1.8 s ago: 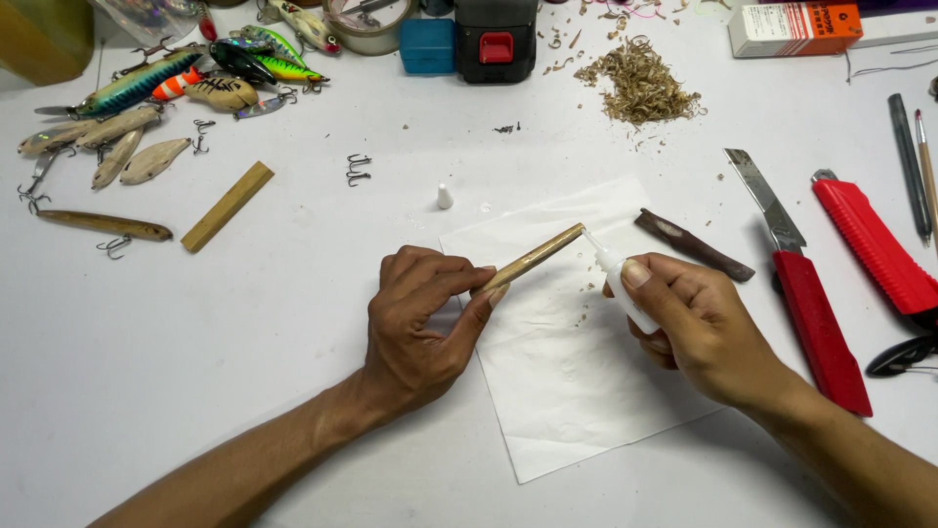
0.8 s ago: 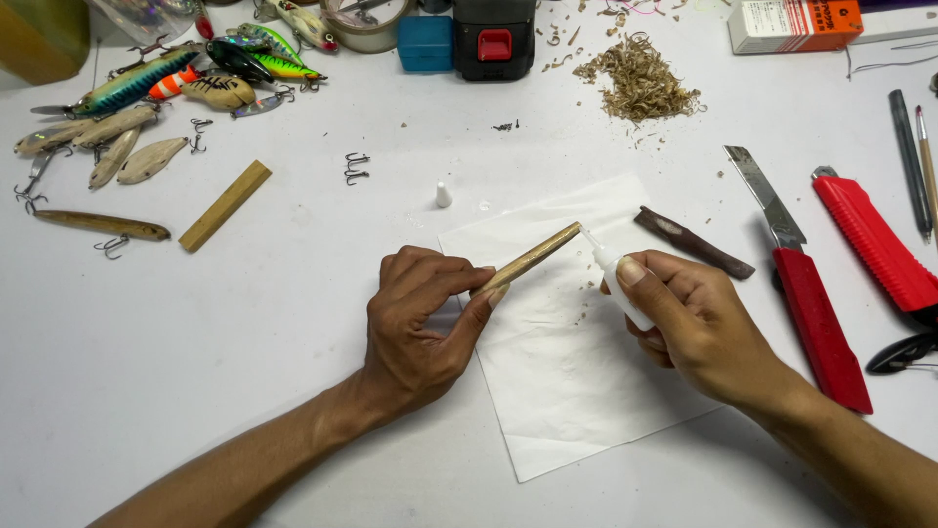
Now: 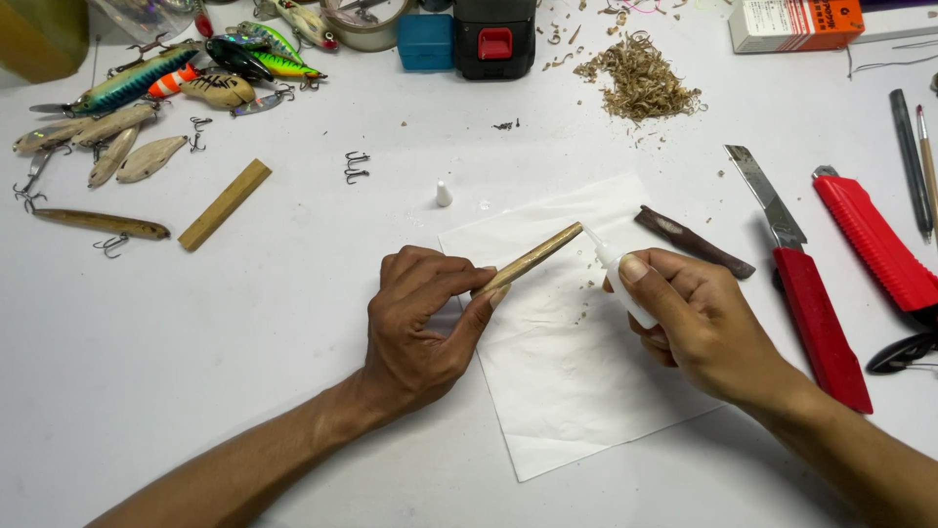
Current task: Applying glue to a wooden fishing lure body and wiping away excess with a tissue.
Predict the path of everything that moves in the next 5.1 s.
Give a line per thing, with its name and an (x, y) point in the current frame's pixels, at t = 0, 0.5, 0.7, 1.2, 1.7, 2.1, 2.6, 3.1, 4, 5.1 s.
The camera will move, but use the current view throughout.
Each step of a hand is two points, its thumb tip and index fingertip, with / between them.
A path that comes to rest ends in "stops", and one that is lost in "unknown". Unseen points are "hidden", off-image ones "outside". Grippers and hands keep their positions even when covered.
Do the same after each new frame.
carved wooden lure body with dark stripes: (531, 257) (530, 257) (531, 258) (539, 266) (535, 260) (533, 257) (532, 256) (536, 256) (506, 242) (522, 251)
small white glue bottle: (626, 285) (613, 294) (614, 292) (589, 311) (595, 311) (606, 303) (636, 289) (644, 277) (678, 243) (689, 236)
left hand: (495, 291)/(491, 276) (497, 291)/(489, 277) (497, 289)/(492, 278) (505, 295)/(500, 281) (501, 291)/(497, 277) (498, 288)/(493, 275) (491, 284)/(487, 269) (489, 282)/(487, 258) (465, 263)/(467, 245) (484, 274)/(470, 276)
right hand: (628, 265)/(630, 307) (615, 274)/(624, 320) (616, 270)/(621, 320) (576, 295)/(577, 333) (583, 297)/(592, 341) (606, 284)/(589, 324) (635, 266)/(625, 309) (648, 255)/(630, 290) (673, 237)/(659, 244) (659, 247)/(654, 235)

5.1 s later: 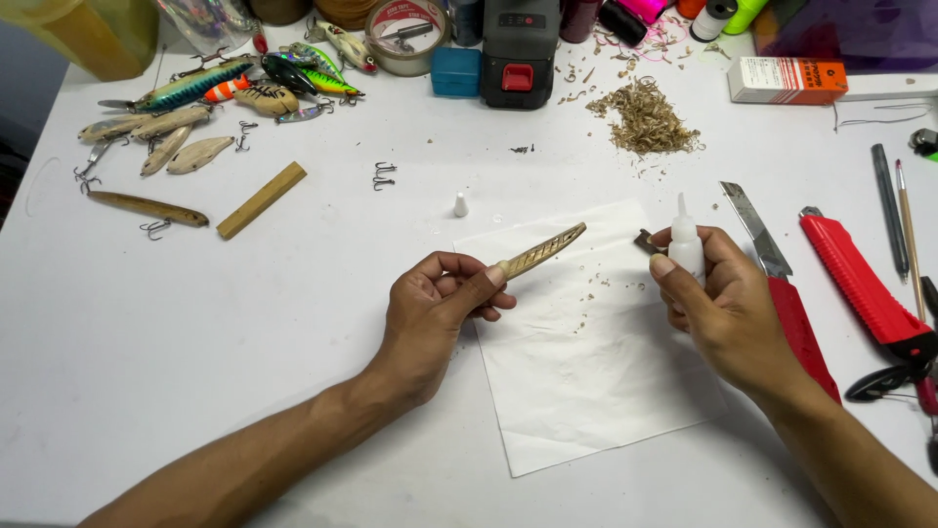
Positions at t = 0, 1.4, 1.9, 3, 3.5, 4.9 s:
carved wooden lure body with dark stripes: (535, 255) (559, 281) (532, 272) (538, 269) (544, 276) (547, 281)
small white glue bottle: (684, 254) (649, 265) (635, 275) (620, 285) (613, 302) (624, 278)
left hand: (500, 272)/(486, 275) (542, 317)/(547, 319) (529, 313)/(527, 313) (533, 311)/(540, 315) (536, 317)/(539, 322) (536, 321)/(536, 324)
right hand: (657, 262)/(654, 252) (649, 277)/(632, 249) (641, 284)/(613, 279) (594, 280)/(610, 321) (594, 282)/(637, 325) (602, 267)/(618, 310)

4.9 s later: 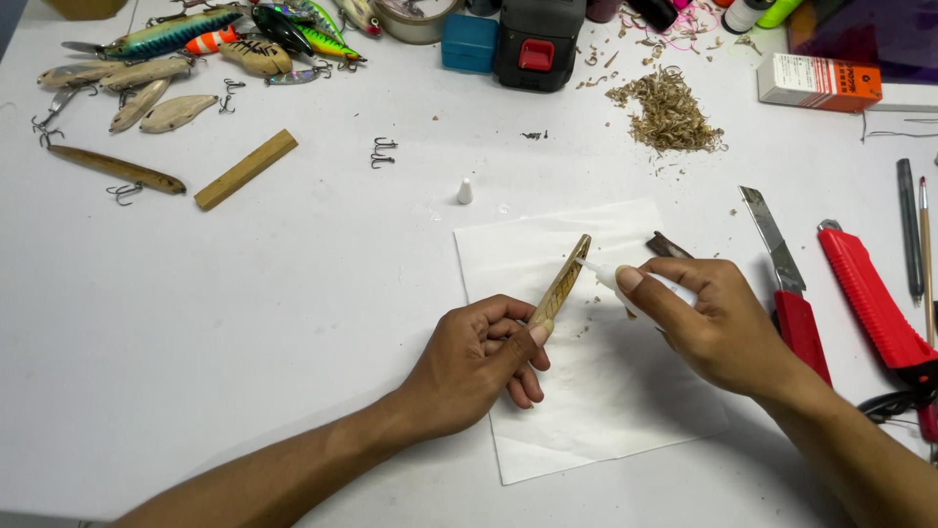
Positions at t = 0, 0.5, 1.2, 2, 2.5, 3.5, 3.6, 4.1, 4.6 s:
carved wooden lure body with dark stripes: (560, 286) (560, 285) (560, 281) (558, 277) (567, 282) (559, 273) (563, 276) (546, 263) (540, 265)
small white glue bottle: (645, 290) (650, 290) (650, 289) (648, 292) (660, 275) (625, 312) (643, 292) (694, 237) (707, 200)
left hand: (545, 330)/(544, 332) (545, 328)/(546, 336) (546, 323)/(548, 334) (540, 314)/(554, 330) (538, 319)/(554, 336) (526, 309)/(558, 322) (529, 313)/(554, 318) (508, 286)/(510, 263) (503, 279)/(518, 253)
right hand: (622, 276)/(634, 323) (626, 272)/(639, 320) (629, 272)/(652, 323) (630, 277)/(648, 326) (651, 253)/(663, 308) (616, 298)/(606, 334) (643, 278)/(617, 311) (693, 236)/(678, 234) (694, 207)/(705, 215)

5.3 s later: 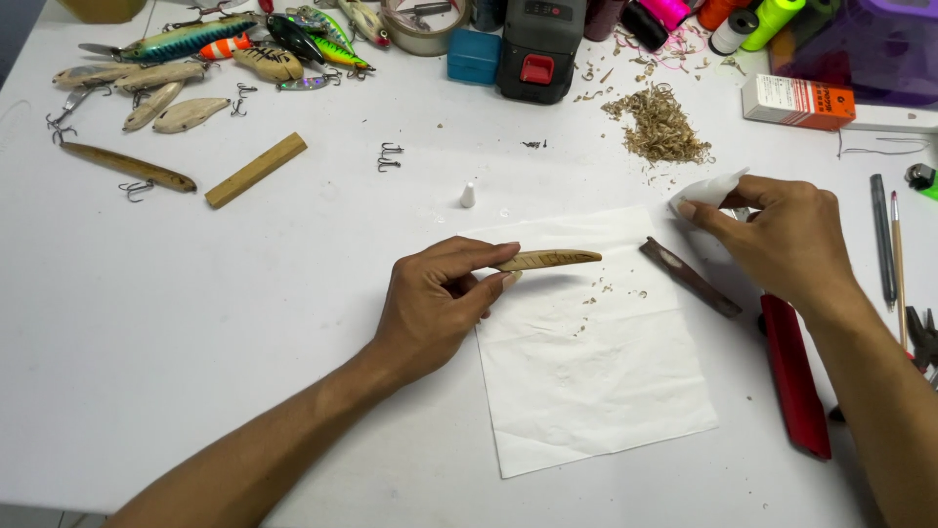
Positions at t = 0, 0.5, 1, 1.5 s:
carved wooden lure body with dark stripes: (542, 258) (552, 264) (552, 268) (556, 273)
left hand: (509, 279)/(517, 249) (516, 281)/(521, 249) (515, 272)/(524, 269) (512, 266)/(520, 277)
right hand: (684, 208)/(696, 202) (680, 208)/(692, 198) (680, 205)/(708, 216) (710, 238)/(750, 197)

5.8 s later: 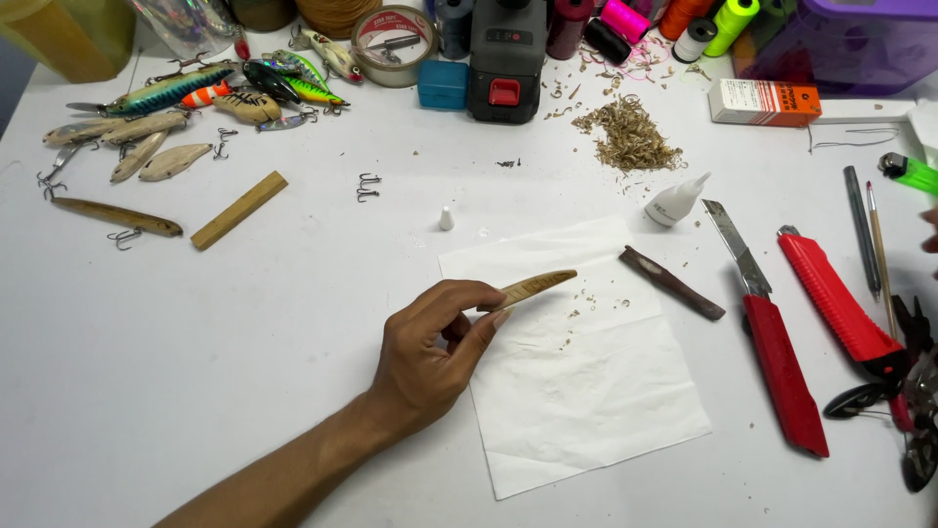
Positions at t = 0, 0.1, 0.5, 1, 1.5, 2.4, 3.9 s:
carved wooden lure body with dark stripes: (526, 287) (528, 297) (533, 305) (537, 317) (537, 322) (533, 291) (536, 293)
small white glue bottle: (674, 204) (674, 204) (674, 204) (668, 204) (677, 204) (658, 268) (591, 340)
left hand: (491, 314)/(501, 304) (498, 314)/(503, 300) (491, 307)/(501, 291) (491, 299)/(494, 302) (488, 291)/(489, 310) (495, 306)/(501, 286) (497, 318)/(495, 296)

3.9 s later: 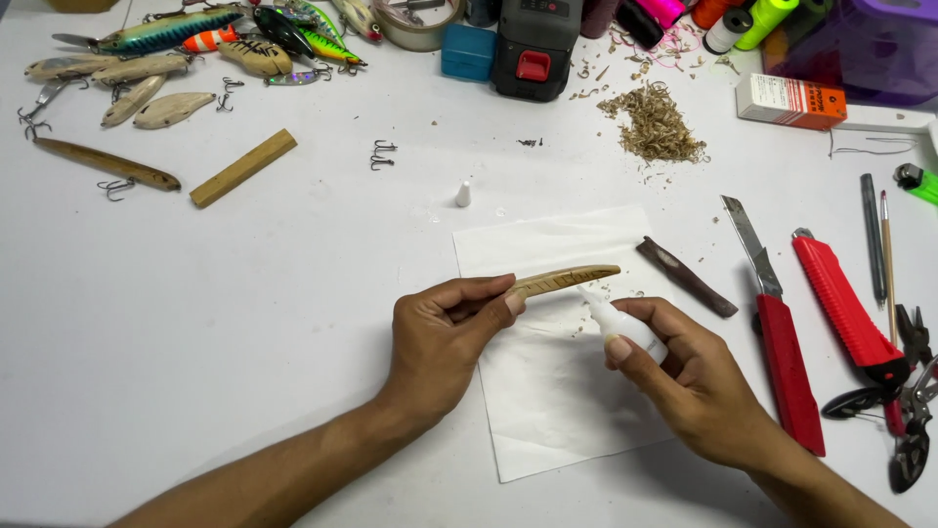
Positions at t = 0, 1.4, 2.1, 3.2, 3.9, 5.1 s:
small white glue bottle: (627, 331) (610, 329) (611, 329) (608, 325) (609, 322) (605, 333)
left hand: (517, 302)/(514, 279) (532, 317)/(518, 306) (533, 322)/(510, 290) (532, 318)/(509, 291) (523, 309)/(504, 290) (537, 321)/(513, 292)
right hand: (615, 345)/(607, 324) (591, 324)/(573, 328) (591, 322)/(577, 339) (597, 319)/(591, 345) (600, 316)/(589, 342) (588, 327)/(581, 356)

